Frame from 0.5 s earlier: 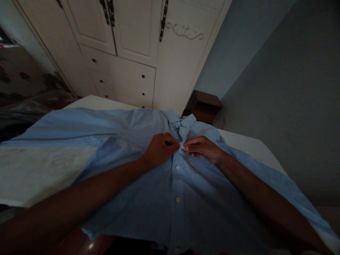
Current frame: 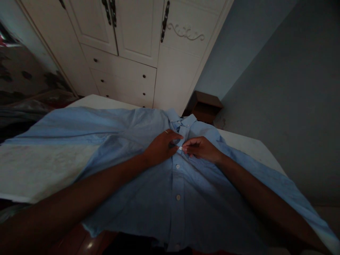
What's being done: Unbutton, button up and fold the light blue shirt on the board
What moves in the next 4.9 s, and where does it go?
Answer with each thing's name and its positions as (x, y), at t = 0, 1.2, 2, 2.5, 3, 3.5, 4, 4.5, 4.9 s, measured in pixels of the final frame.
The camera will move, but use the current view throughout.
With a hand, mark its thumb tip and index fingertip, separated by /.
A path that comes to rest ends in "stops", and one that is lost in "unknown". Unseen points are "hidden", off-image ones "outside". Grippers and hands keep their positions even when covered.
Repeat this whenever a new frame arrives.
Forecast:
left hand: (177, 148)/(183, 139) (152, 122)/(153, 115) (100, 111)/(95, 111) (159, 164)/(157, 139) (168, 192)/(164, 155) (175, 179)/(163, 153) (172, 210)/(162, 181) (167, 218)/(162, 191) (163, 239)/(160, 204)
right hand: (182, 149)/(182, 151) (208, 138)/(204, 131) (244, 143)/(242, 145) (212, 153)/(207, 142) (171, 172)/(168, 151) (172, 171)/(169, 153) (192, 165)/(186, 149) (185, 158)/(183, 140) (182, 194)/(181, 166)

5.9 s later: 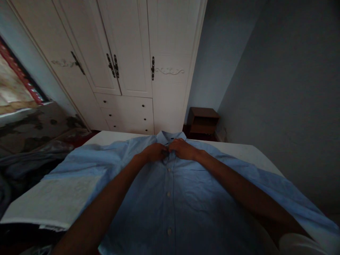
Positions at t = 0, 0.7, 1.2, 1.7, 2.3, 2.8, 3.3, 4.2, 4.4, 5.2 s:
left hand: (164, 156)/(169, 156) (167, 151)/(172, 152) (168, 154)/(168, 154) (168, 153)/(168, 154) (170, 150)/(171, 151) (170, 149)/(172, 151) (167, 150)/(173, 151) (172, 155)/(173, 151) (172, 156)/(172, 152) (169, 154)/(172, 153)

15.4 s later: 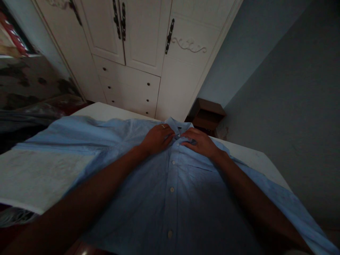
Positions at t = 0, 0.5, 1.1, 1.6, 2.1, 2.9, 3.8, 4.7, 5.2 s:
left hand: (173, 136)/(175, 136) (169, 134)/(171, 132) (176, 129)/(184, 127) (175, 127)/(178, 128) (185, 125)/(182, 128) (186, 129)/(183, 134) (184, 130)/(182, 132) (177, 132)/(182, 133) (181, 131)/(182, 132)
right hand: (181, 145)/(179, 138) (191, 137)/(181, 132) (191, 128)/(187, 127) (188, 132)/(185, 129) (186, 132)/(185, 131) (184, 135)/(185, 135) (180, 138)/(183, 137) (186, 136)/(183, 136) (185, 136)/(181, 136)

